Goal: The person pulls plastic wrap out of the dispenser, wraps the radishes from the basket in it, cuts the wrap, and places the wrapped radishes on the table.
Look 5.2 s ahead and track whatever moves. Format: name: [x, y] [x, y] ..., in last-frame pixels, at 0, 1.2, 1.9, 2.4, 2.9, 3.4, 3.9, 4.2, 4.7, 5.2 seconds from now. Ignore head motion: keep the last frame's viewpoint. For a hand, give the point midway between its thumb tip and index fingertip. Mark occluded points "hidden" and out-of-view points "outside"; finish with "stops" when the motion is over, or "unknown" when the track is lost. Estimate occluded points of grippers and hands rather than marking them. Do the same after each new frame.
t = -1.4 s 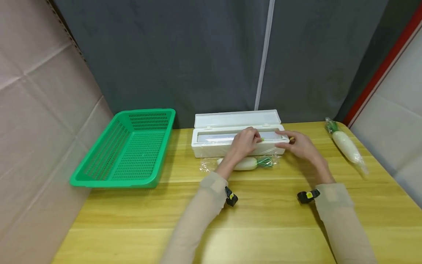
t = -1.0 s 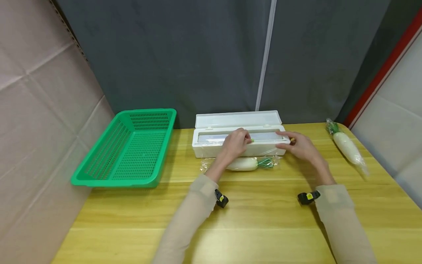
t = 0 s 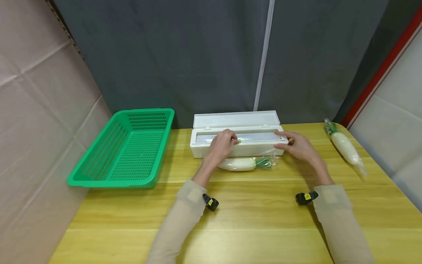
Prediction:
small green slide cutter: [237, 141] [219, 142] [210, 142] [201, 143] [199, 143] stops
left hand: [238, 141] [219, 142] [209, 142] [200, 143] [198, 142] [192, 143] [192, 143] [192, 143] [202, 143] [204, 144]

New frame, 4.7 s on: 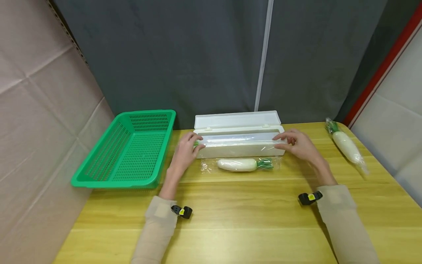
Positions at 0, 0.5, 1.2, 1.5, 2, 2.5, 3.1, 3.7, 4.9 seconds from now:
left hand: [203, 143] [205, 145] [207, 148] [206, 150] [206, 154] [206, 159] [206, 164] [209, 171] [210, 169]
right hand: [276, 143] [279, 146] [280, 147] [280, 147] [279, 149] [281, 152] [280, 164] [274, 167] [278, 161]

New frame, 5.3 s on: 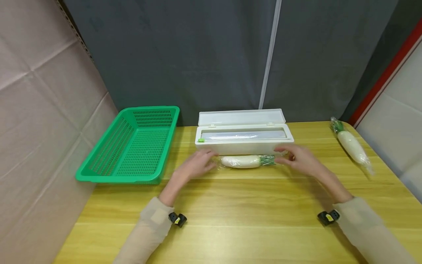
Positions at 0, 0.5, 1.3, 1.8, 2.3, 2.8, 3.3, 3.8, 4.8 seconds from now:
white radish in plastic wrap: [246, 161] [245, 161] [245, 158] [248, 146] [250, 144] [251, 139] [249, 137] [252, 141] [256, 144]
left hand: [218, 162] [217, 167] [214, 162] [211, 156] [210, 150] [208, 142] [204, 137] [206, 141] [221, 152]
right hand: [276, 156] [273, 157] [276, 157] [285, 142] [292, 140] [296, 135] [292, 133] [294, 134] [299, 127]

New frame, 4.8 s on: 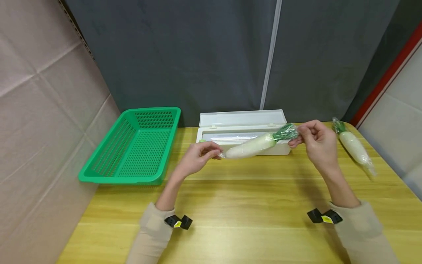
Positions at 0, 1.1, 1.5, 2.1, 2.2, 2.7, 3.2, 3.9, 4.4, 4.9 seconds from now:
white radish in plastic wrap: [257, 145] [255, 153] [252, 144] [254, 145] [255, 145] [257, 146] [264, 143] [283, 142] [299, 143] [310, 144]
left hand: [222, 153] [245, 169] [243, 161] [246, 162] [247, 162] [249, 163] [243, 165] [227, 159] [214, 156] [204, 153]
right hand: [299, 128] [289, 131] [291, 123] [257, 147] [255, 148] [258, 147] [267, 143] [285, 140] [299, 136] [310, 135]

